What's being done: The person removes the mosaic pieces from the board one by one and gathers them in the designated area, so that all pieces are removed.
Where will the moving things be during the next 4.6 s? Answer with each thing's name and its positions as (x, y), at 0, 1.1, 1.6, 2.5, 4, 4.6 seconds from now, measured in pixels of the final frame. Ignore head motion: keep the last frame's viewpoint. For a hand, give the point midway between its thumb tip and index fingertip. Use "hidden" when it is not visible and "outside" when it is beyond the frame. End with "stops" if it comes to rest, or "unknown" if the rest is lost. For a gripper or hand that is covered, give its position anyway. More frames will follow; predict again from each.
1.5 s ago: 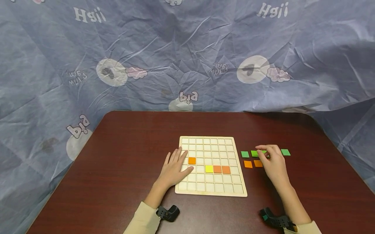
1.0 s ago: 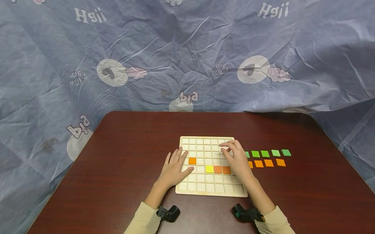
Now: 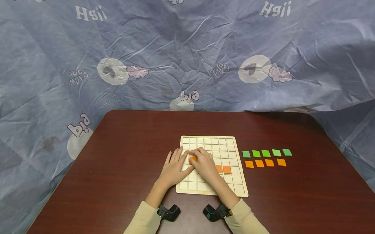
bright orange square tile: (193, 159) (193, 159) (195, 155) (241, 151) (292, 160) (290, 161)
right hand: (193, 156) (194, 159) (196, 157) (243, 151) (297, 157) (296, 159)

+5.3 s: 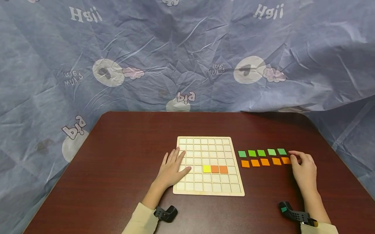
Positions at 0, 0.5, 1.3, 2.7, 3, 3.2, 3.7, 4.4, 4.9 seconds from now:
salmon orange square tile: (223, 170) (223, 170) (223, 170) (224, 169) (224, 169) (225, 170) (232, 166) (248, 171) (247, 172)
right hand: (295, 154) (282, 148) (236, 161) (226, 170) (227, 170) (227, 170) (234, 165) (250, 169) (251, 170)

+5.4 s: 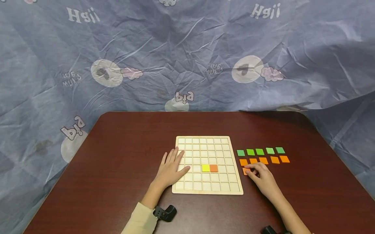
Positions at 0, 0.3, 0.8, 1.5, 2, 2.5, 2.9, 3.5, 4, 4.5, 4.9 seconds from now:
right hand: (249, 170) (249, 170) (251, 168) (229, 163) (218, 164) (216, 166) (217, 167) (217, 167) (217, 168) (217, 167) (224, 166)

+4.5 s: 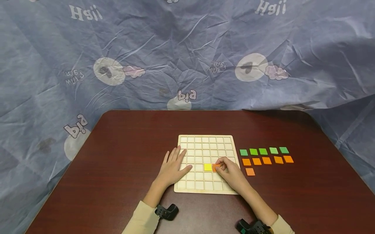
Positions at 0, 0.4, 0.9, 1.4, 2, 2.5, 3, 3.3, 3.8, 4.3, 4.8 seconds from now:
salmon orange square tile: (216, 167) (223, 167) (256, 168) (263, 171) stops
right hand: (219, 167) (226, 166) (259, 166) (266, 168) (265, 170) (265, 170) (268, 167) (261, 167) (232, 164) (211, 164) (210, 167)

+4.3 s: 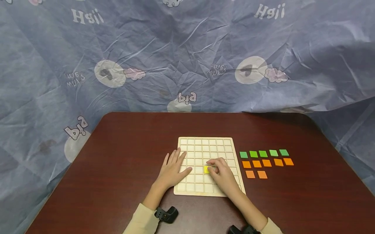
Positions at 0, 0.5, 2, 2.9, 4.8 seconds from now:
yellow square tile: (207, 170) (208, 169) (209, 170) (255, 166) (272, 174)
right hand: (211, 166) (210, 169) (212, 169) (258, 162) (275, 172)

